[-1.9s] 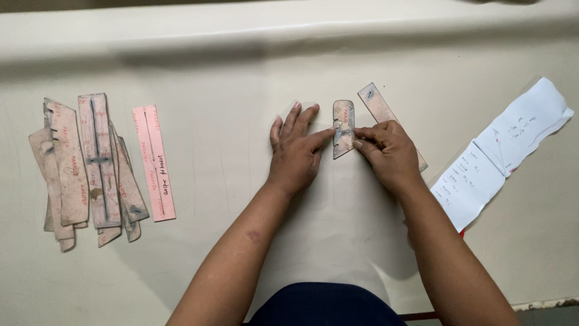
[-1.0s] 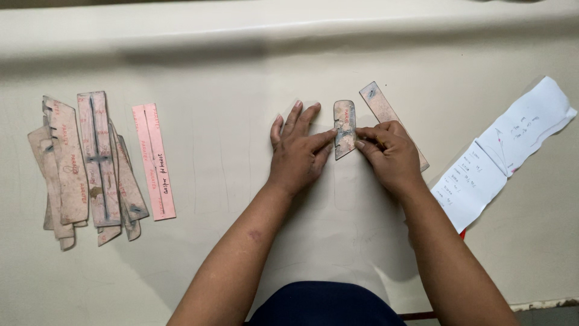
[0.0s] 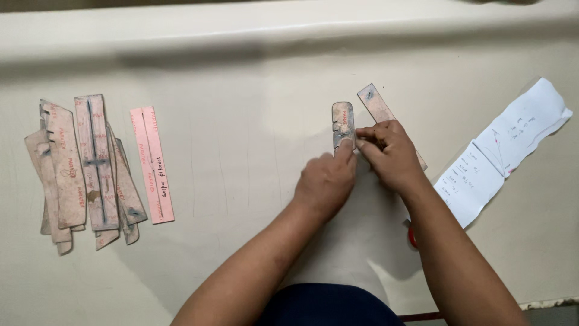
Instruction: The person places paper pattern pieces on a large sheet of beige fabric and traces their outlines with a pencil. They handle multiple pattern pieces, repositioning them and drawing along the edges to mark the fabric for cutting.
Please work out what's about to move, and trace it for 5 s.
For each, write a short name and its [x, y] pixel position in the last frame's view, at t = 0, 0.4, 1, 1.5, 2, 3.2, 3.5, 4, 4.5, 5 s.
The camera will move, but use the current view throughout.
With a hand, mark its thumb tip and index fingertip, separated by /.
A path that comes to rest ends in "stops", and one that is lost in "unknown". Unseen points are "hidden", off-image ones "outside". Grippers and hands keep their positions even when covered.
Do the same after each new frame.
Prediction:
thin yellow marking pencil: hidden [341, 140] [344, 131] [342, 119] [341, 109] [366, 148] [349, 158] [364, 133] [356, 133] hidden
left hand: [348, 166]/[349, 158] [353, 182]/[347, 149] [352, 179]/[344, 141] [355, 176]/[352, 153] [343, 164]/[350, 152] [331, 147]/[339, 136] [335, 154]/[337, 136] [335, 157]/[336, 140] [335, 155]/[336, 139] [301, 158]/[299, 132]
right hand: [359, 141]/[358, 131] [342, 144]/[345, 145] [343, 135]/[347, 136] [343, 120]/[350, 121] [338, 111]/[342, 112] [370, 146]/[374, 145] [351, 160]/[354, 157] [368, 131]/[367, 132] [362, 133]/[359, 135] [388, 181]/[387, 167]

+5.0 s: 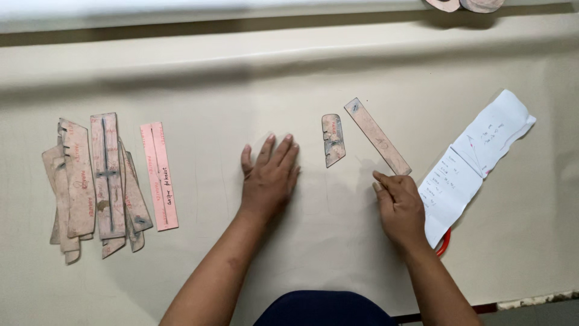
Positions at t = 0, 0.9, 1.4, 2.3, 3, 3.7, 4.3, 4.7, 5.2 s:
short notched cardboard pattern piece: [333, 139] [292, 159] stops
long rectangular cardboard pattern strip: [377, 138] [377, 138] [377, 138] [368, 171] [356, 174] [355, 172] stops
white handwritten paper strip: [471, 159] [470, 166] [510, 165] stops
red-handled scissors: [441, 243] [446, 253] [450, 237] [466, 243] stops
left hand: [296, 168]/[293, 144] [293, 177]/[290, 149] [289, 174]/[283, 150] [295, 177]/[280, 153] [348, 206]/[344, 178] [341, 194]/[345, 175] [335, 191]/[344, 173] [348, 201]/[344, 172] [351, 201]/[347, 173]
right hand: [376, 186]/[374, 174] [371, 219]/[380, 199] [424, 233]/[435, 210] [373, 200]/[377, 206] [365, 207]/[364, 179] [366, 203]/[361, 175] stops

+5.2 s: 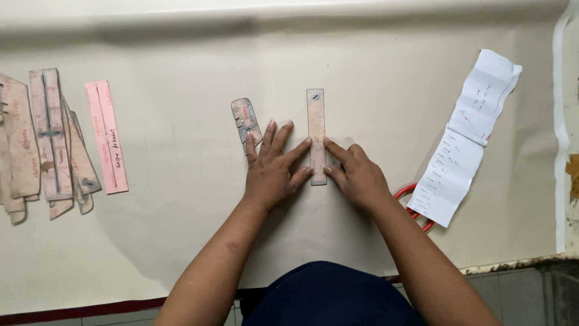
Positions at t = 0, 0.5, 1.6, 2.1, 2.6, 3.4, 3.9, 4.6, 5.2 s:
long rectangular cardboard pattern strip: [317, 137] [318, 136] [320, 129] [317, 131] [320, 138] [319, 137] [320, 138] [319, 138] [335, 138]
thin yellow marking pencil: hidden hidden [315, 137] [316, 81] [335, 80] [338, 184] [327, 188] [347, 143] hidden
left hand: [312, 171]/[310, 142] [313, 171]/[309, 139] [333, 184]/[332, 167] [327, 161]/[325, 147] [312, 160]/[319, 130] [318, 172]/[320, 125] [318, 168]/[318, 137] [308, 165]/[303, 115] [323, 173]/[324, 126]
right hand: [327, 170]/[327, 140] [328, 170]/[327, 140] [308, 140]/[311, 140] [309, 84]/[310, 83] [324, 81]/[327, 83] [336, 187]/[338, 184] [325, 192]/[322, 186] [349, 147]/[343, 140] [343, 186]/[344, 146]

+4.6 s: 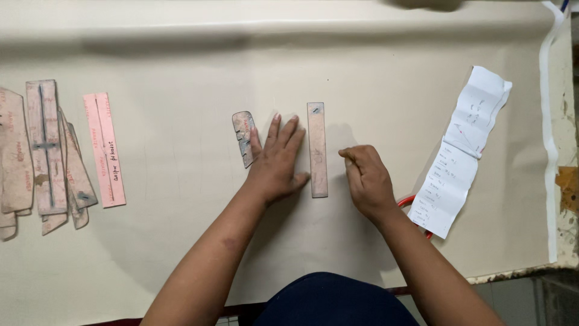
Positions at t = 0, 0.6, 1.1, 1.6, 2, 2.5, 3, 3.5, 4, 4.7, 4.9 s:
long rectangular cardboard pattern strip: [318, 150] [333, 150] stops
thin yellow marking pencil: [346, 156] hidden hidden hidden hidden [347, 163] [345, 95] [352, 99] [354, 191] [347, 195] [357, 165]
left hand: [307, 176]/[302, 127] [322, 185]/[322, 138] [312, 165]/[324, 139] [329, 185]/[325, 141] [330, 183]/[328, 151] [328, 183]/[327, 151] [329, 184]/[332, 151] [330, 182]/[333, 150] [328, 183]/[331, 150] [330, 183]/[330, 147] [330, 182]/[322, 142]
right hand: [348, 159]/[342, 152] [342, 197]/[342, 158] [341, 197]/[341, 158] [340, 197]/[343, 159] [340, 198]/[339, 160] [347, 168]/[341, 158] [347, 90]/[341, 91] [350, 98]/[352, 98] [355, 194]/[355, 191] [351, 191]/[348, 193] [348, 165]/[348, 160]

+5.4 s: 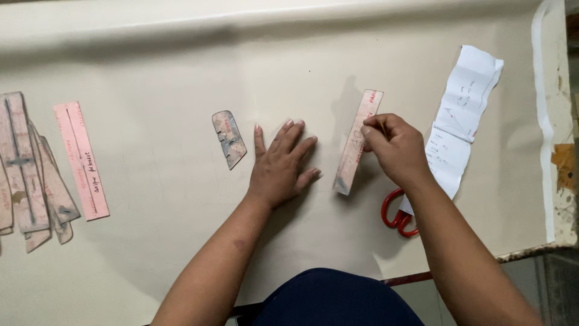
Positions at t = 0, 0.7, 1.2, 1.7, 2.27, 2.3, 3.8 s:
long rectangular cardboard pattern strip: [358, 142] [339, 138] [337, 139] stops
thin yellow marking pencil: [382, 129] [354, 164] [353, 162] [354, 162] hidden hidden [353, 90]
left hand: [317, 174]/[311, 140] [330, 172]/[328, 140] [335, 179]/[328, 141] [335, 176]/[331, 144] stops
right hand: [369, 130]/[366, 127] [345, 178]/[345, 152] [349, 184]/[348, 157] [347, 186]/[345, 152] [348, 185]/[345, 152] [348, 185]/[345, 152] [351, 87]/[351, 89]

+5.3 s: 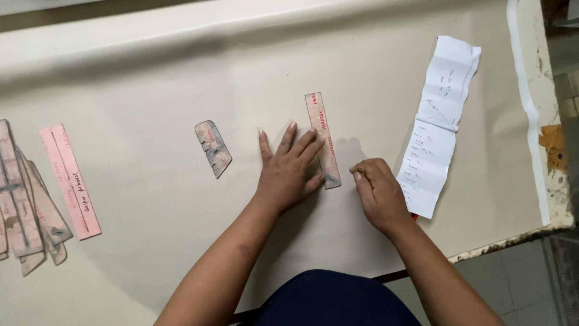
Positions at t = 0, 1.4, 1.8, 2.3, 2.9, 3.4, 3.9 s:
long rectangular cardboard pattern strip: [323, 140] [337, 138] stops
thin yellow marking pencil: [358, 171] hidden hidden [349, 85] [350, 86] [365, 179] [351, 188]
left hand: [321, 180]/[320, 140] [339, 174]/[334, 139] stops
right hand: [357, 177]/[354, 173] [348, 184]/[349, 156] [352, 180]/[349, 158] [346, 79]/[341, 81] [347, 80]/[348, 81] [369, 181]/[366, 181] [356, 193]/[353, 191]

